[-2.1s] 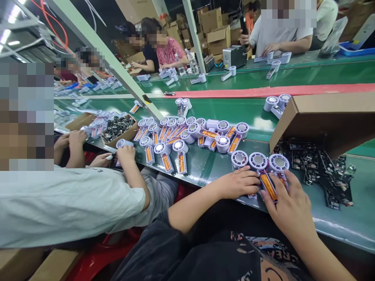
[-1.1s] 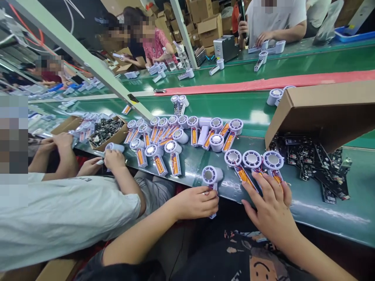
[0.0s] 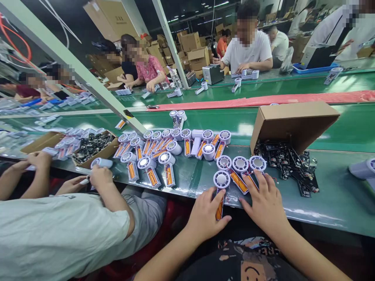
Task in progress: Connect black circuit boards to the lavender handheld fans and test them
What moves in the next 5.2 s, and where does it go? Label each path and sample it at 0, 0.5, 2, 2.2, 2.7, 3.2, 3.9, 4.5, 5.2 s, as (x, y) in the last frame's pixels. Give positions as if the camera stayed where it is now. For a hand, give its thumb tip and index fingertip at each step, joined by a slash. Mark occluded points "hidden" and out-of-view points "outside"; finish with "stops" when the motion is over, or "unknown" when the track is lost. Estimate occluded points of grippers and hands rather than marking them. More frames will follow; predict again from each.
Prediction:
lavender handheld fan: (260, 172) (255, 181) (257, 179) (257, 179) (255, 181) (266, 187) (283, 195) (280, 192) (268, 199)
lavender handheld fan: (220, 190) (226, 176) stops
lavender handheld fan: (211, 147) (211, 147) (210, 173) stops
lavender handheld fan: (205, 141) (205, 141) (188, 177) (195, 172) (194, 169) stops
black circuit board: hidden hidden hidden hidden hidden hidden (303, 181) (254, 206) (246, 195)
left hand: (225, 213)/(222, 190) (231, 198)/(226, 176) (169, 173)/(188, 171) (183, 161)/(199, 162) (218, 205)/(222, 189) (233, 197)/(235, 189) (269, 198)/(278, 193) (264, 211)/(266, 207) (262, 203)/(256, 199)
right hand: (245, 193)/(244, 175) (245, 205)/(242, 189) (208, 183)/(207, 187) (205, 185)/(206, 189) (246, 206)/(246, 191) (272, 210)/(267, 202) (313, 190)/(317, 190) (283, 205)/(280, 196) (262, 197)/(261, 201)

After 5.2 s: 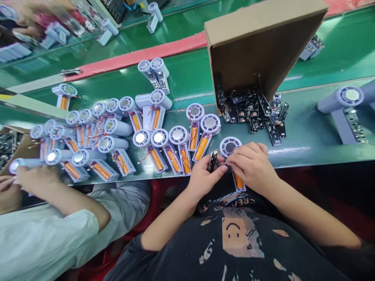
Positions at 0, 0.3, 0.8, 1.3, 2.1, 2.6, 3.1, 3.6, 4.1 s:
black circuit board: (212, 162) (211, 160) (211, 161) (207, 166) (214, 169) (213, 164) (214, 164) (219, 166) (221, 165)
left hand: (228, 166)/(223, 162) (223, 161)/(221, 162) (225, 162)/(221, 162) (213, 168)/(216, 159) (214, 172)/(221, 159) (217, 166)/(221, 156) (210, 171)/(225, 169) (220, 169)/(226, 164) (224, 169)/(225, 169)
right hand: (228, 160)/(228, 163) (225, 159)/(224, 161) (227, 160)/(224, 162) (227, 161)/(226, 165) (223, 158)/(227, 166) (233, 164)/(234, 159) (242, 161)/(237, 161) (230, 168)/(229, 161) (229, 170)/(225, 172)

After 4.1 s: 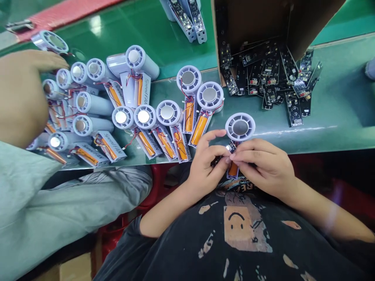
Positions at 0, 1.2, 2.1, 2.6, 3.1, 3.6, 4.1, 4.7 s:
black circuit board: (226, 152) (224, 149) (223, 149) (224, 149) (226, 149) (218, 146) (220, 144) (222, 147)
left hand: (230, 157)/(230, 158) (228, 154)/(223, 142) (227, 154)/(226, 155) (229, 153)/(223, 142) (230, 154)/(229, 144) (222, 150)/(221, 138) (223, 151)/(227, 154) (231, 155)/(229, 158)
right hand: (236, 160)/(231, 162) (241, 148)/(234, 154) (232, 155)/(229, 154) (237, 144)/(235, 150) (236, 143)/(237, 151) (244, 148)/(245, 138) (244, 157)/(238, 161) (235, 156)/(232, 156)

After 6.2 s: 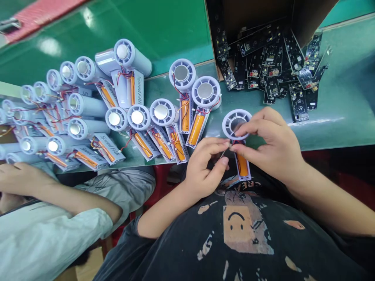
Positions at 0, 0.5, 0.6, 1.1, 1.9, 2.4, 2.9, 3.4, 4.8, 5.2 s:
lavender handheld fan: (240, 144) (240, 140) (240, 139) (240, 137) (241, 139) (241, 141) (238, 140) (243, 140) (248, 143) (251, 144)
black circuit board: (224, 151) (241, 160) (246, 161) (264, 165) (275, 179) (275, 179) (272, 179) (271, 175) (268, 152) (269, 152)
right hand: (234, 143)/(239, 137) (239, 164)/(247, 172) (243, 162)/(245, 169) (244, 165)/(245, 168) (244, 159)/(243, 164) (248, 160)/(244, 163) (242, 159)/(244, 162) (240, 156)/(243, 160) (261, 155)/(259, 144) (257, 152)/(255, 141)

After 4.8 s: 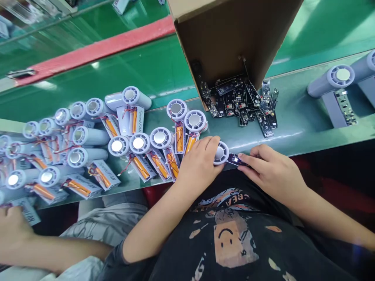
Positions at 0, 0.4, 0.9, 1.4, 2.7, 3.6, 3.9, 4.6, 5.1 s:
lavender handheld fan: (227, 156) (230, 157) (231, 159) (232, 159) (327, 115) (315, 105) stops
lavender handheld fan: (193, 132) (193, 132) (193, 132) (193, 132) (195, 134) (206, 135) (205, 136) (210, 149) (210, 149)
black circuit board: (241, 162) (243, 162) (241, 161) (247, 164) (330, 128) (330, 120) stops
black circuit board: hidden hidden hidden hidden hidden (235, 165) (208, 183) (190, 157) (197, 158)
left hand: (220, 158)/(219, 140) (221, 158)/(221, 140) (222, 158)/(223, 142) (222, 160)/(221, 140) (191, 159)/(192, 151) (220, 178)/(223, 159) (212, 182)/(211, 184) (205, 158)/(203, 152) (205, 158)/(205, 157)
right hand: (242, 165)/(240, 156) (239, 163)/(236, 155) (238, 163)/(235, 158) (253, 171)/(251, 155) (317, 132)/(326, 134) (258, 168)/(249, 165) (233, 173)/(227, 163) (208, 150)/(205, 155) (217, 160)/(201, 158)

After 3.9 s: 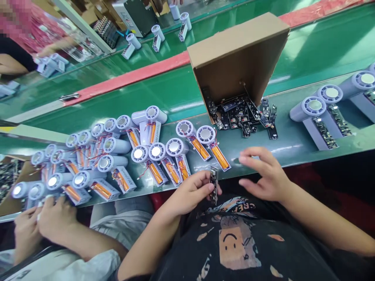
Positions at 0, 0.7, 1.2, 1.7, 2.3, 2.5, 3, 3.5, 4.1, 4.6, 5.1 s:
lavender handheld fan: (212, 145) (216, 156) (216, 156) (217, 156) (217, 156) (216, 157) (216, 157) (218, 157) (216, 160) stops
black circuit board: (214, 186) (199, 163) (204, 165) (200, 162) (200, 170) (204, 169) (198, 165) (205, 169) (209, 171) stops
left hand: (218, 185)/(217, 188) (212, 164)/(210, 160) (212, 165)/(212, 164) (212, 160)/(208, 161) (212, 168)/(207, 161) (212, 165)/(213, 163) (214, 162)/(205, 163) (210, 169)/(209, 161) (205, 172)/(211, 164) stops
right hand: (236, 177)/(230, 168) (214, 158)/(211, 162) (222, 166)/(208, 164) (214, 159)/(211, 162) (215, 161)/(214, 166) (215, 161)/(212, 165) (215, 161)/(212, 163) (218, 161)/(214, 163) (214, 164)/(217, 171) stops

